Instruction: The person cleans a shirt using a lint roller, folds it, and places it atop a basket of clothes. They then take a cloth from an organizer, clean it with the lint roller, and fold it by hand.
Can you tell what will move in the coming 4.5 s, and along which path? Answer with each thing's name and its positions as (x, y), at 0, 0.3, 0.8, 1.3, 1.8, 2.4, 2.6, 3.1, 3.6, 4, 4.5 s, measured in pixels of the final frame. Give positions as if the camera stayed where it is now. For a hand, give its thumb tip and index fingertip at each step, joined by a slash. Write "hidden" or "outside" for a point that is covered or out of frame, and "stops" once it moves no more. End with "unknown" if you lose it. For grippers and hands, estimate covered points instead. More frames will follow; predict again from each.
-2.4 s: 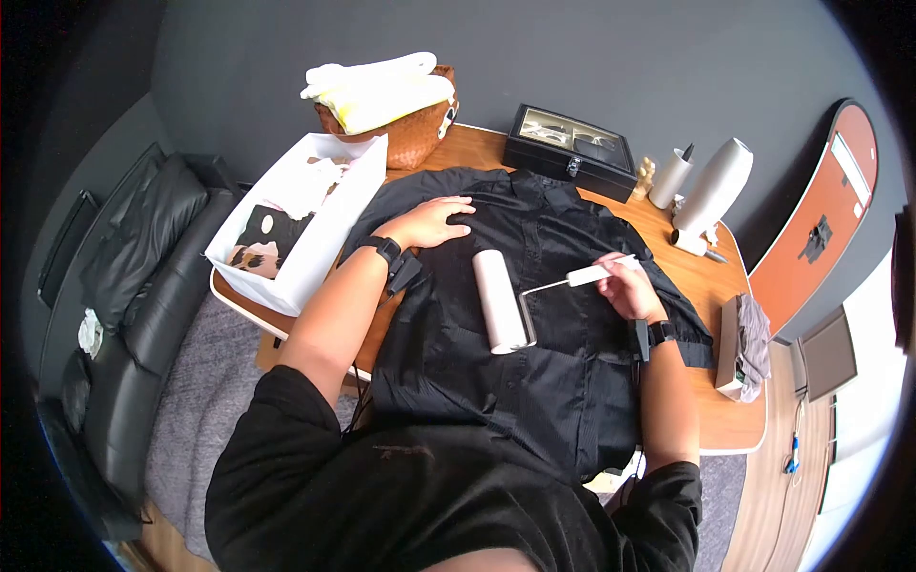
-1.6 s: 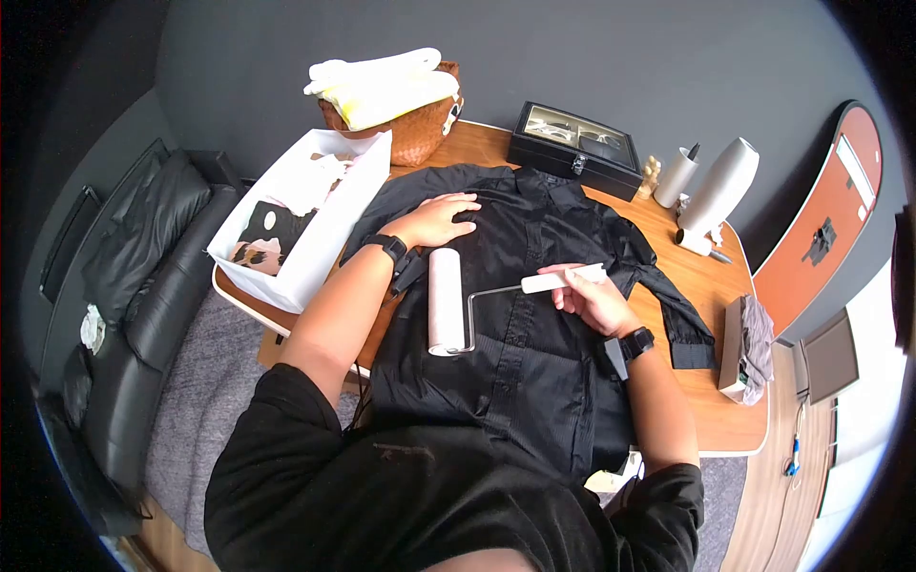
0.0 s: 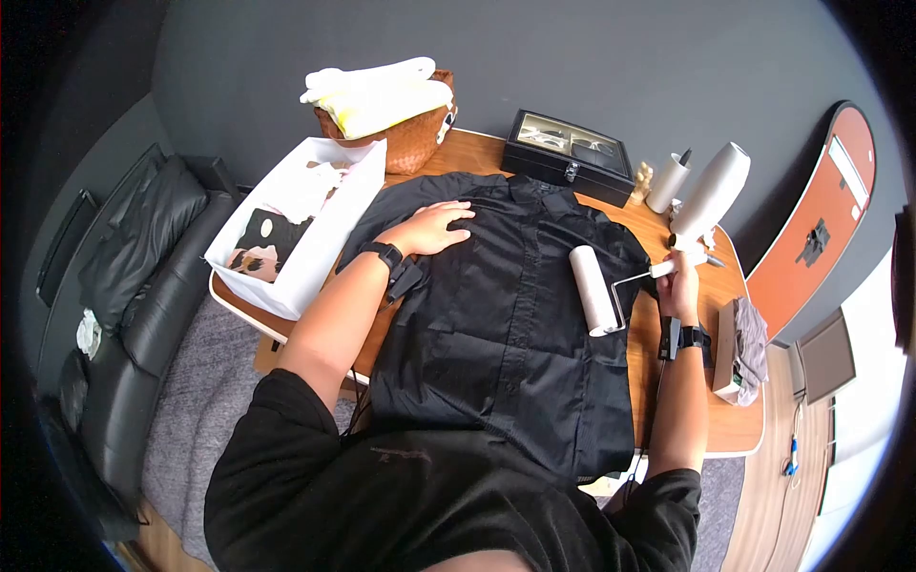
white lint roller: (593, 290) (534, 292) (564, 221) (600, 248) (612, 212) (611, 213) (620, 174) (581, 210) (582, 211) (583, 210) (569, 222)
right hand: (677, 249)/(671, 255) (631, 254)/(617, 260) (665, 229)/(645, 233) (633, 234)/(635, 237) (605, 259)/(613, 246) (602, 257)/(606, 252) (606, 250)/(613, 242) (568, 275)/(579, 264) (585, 281)/(579, 258) (579, 282)/(578, 263) (590, 253)/(577, 252)

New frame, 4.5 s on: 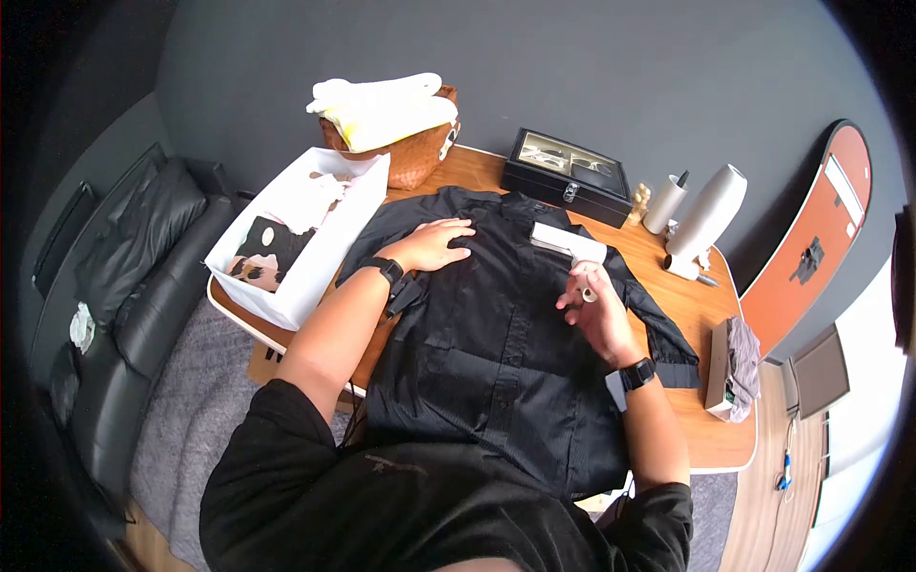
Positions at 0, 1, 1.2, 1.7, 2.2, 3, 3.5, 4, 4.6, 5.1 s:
white lint roller: (568, 243) (570, 251) (568, 252) (575, 239) (577, 233) (577, 243) (580, 245) (584, 229) (577, 256) (588, 227)
right hand: (588, 274)/(575, 273) (585, 327)/(566, 309) (578, 325)/(551, 314) (591, 296)/(574, 295) (581, 296)/(563, 290) (573, 308)/(555, 301) (587, 304)/(573, 304) (577, 293)/(562, 278) (571, 332)/(548, 328) (582, 288)/(570, 273)

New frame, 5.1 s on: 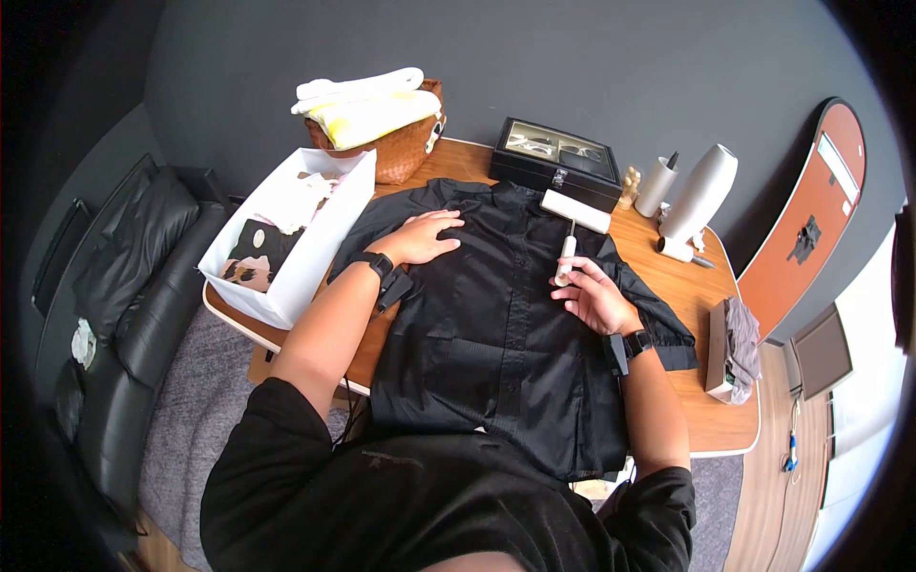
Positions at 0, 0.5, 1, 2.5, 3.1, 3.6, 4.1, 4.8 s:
white lint roller: (577, 212) (569, 238) (571, 229) (564, 259) (577, 252) (652, 254) stops
left hand: (457, 244)/(460, 223) (456, 244)/(461, 223) (457, 244)/(461, 223) (456, 244)/(461, 223) (452, 235)/(448, 230) (455, 232)/(451, 225) (454, 243)/(449, 233) (454, 212)/(446, 209)
right hand: (573, 273)/(560, 259) (568, 307)/(544, 303) (573, 294)/(555, 289) (558, 301)/(547, 291) (574, 286)/(585, 292) (645, 283)/(650, 281) (592, 285)/(593, 269) (610, 260)/(615, 258)

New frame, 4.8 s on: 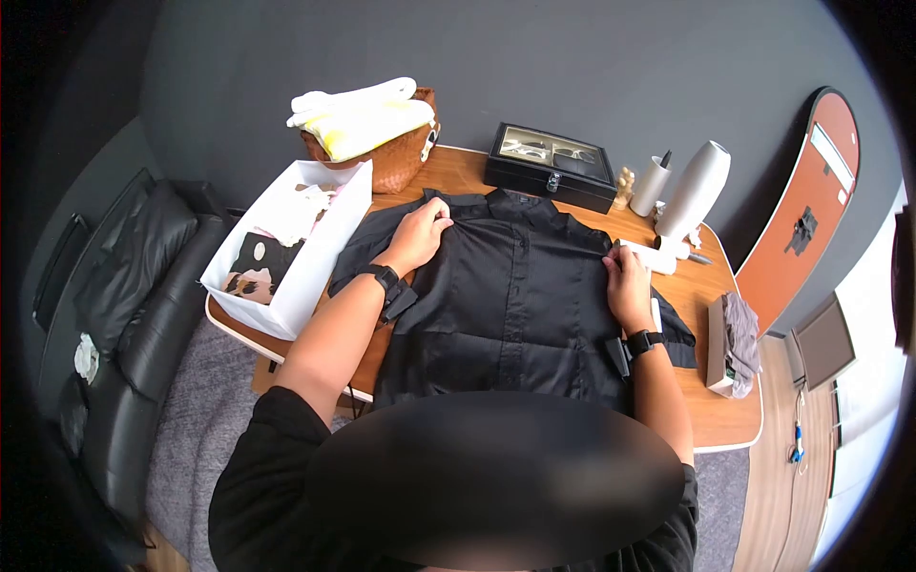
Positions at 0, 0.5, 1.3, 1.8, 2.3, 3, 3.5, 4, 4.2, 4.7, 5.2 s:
white lint roller: (650, 257) (650, 257) (650, 257) (650, 257) (650, 257) (650, 257) (650, 257) (650, 257) (649, 257) (679, 226) (575, 244)
black button-up shirt: (512, 312) (515, 311) (495, 289) (545, 211) (542, 176) (508, 306) stops
left hand: (450, 220)/(443, 217) (450, 215)/(444, 212) (463, 155)/(463, 153) (439, 52)/(437, 48) outside (494, 267)/(491, 233) (479, 267)/(470, 234) unknown
right hand: (606, 261)/(611, 259) (608, 259)/(616, 257) (587, 277)/(596, 256) (712, 163)/(710, 151) (791, 125)/(785, 122) (552, 285)/(559, 254) (569, 290)/(581, 261) (650, 262)/(651, 256) (651, 290)/(658, 289) (676, 262)/(675, 272) (597, 269)/(595, 273)

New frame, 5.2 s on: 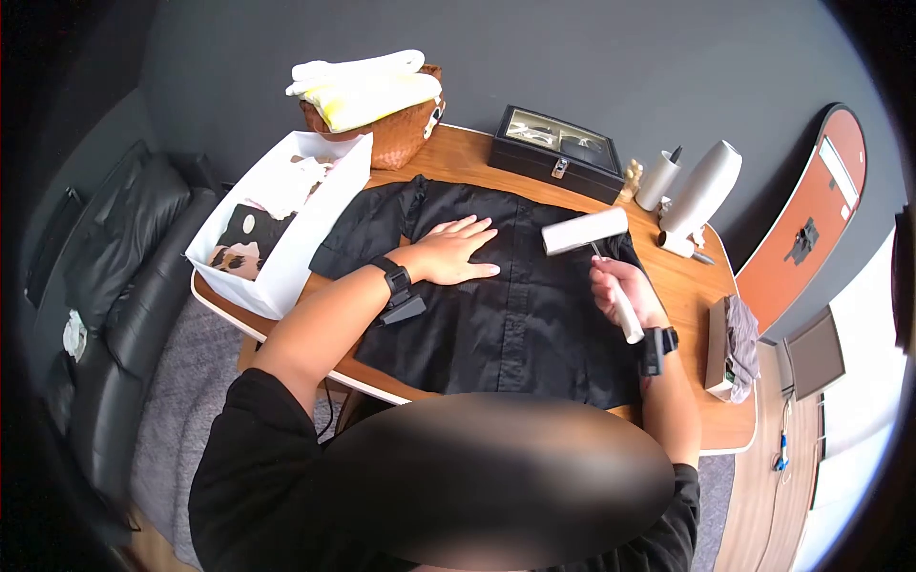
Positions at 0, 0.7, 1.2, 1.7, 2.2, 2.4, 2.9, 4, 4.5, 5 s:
white lint roller: (584, 232) (593, 248) (581, 240) (593, 271) (590, 266) (582, 239) (593, 254) (591, 272) (595, 225) (593, 250)
right hand: (602, 259)/(600, 263) (637, 280)/(610, 276) (612, 300)/(610, 278) (638, 313)/(629, 302) (627, 268)/(625, 268) (605, 278)/(609, 273) (609, 270)/(620, 277) (621, 260)/(629, 273) (581, 299)/(594, 276) (579, 332)/(581, 314)

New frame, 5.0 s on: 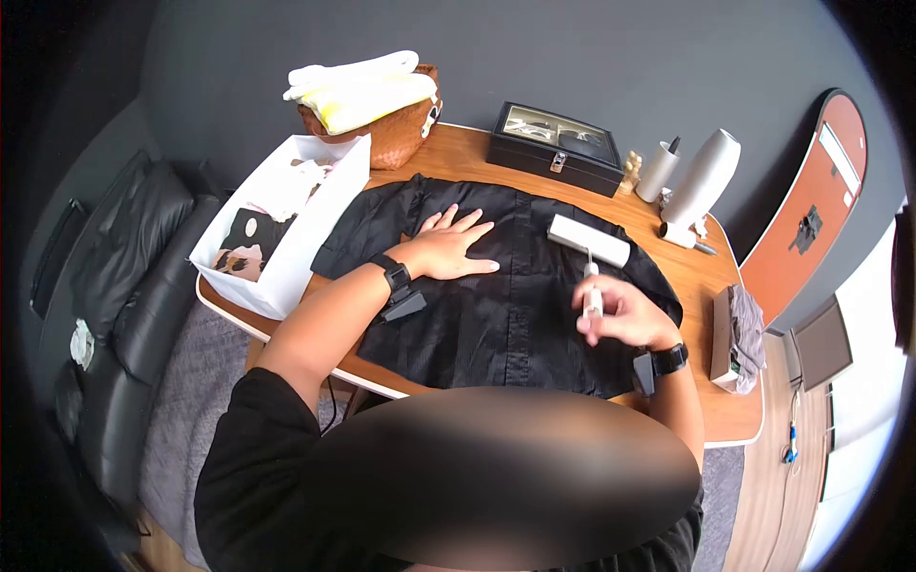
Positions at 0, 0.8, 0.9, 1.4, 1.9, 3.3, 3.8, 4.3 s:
white lint roller: (588, 240) (545, 210) (541, 206) (552, 230) (546, 211) (580, 249) (563, 246) (552, 310)
right hand: (579, 324)/(581, 306) (582, 274)/(585, 283) (567, 295)/(573, 294) (624, 322)/(602, 310) (583, 298)/(573, 289) (698, 240)/(691, 238) (667, 236)/(645, 249) (650, 242)/(640, 261)

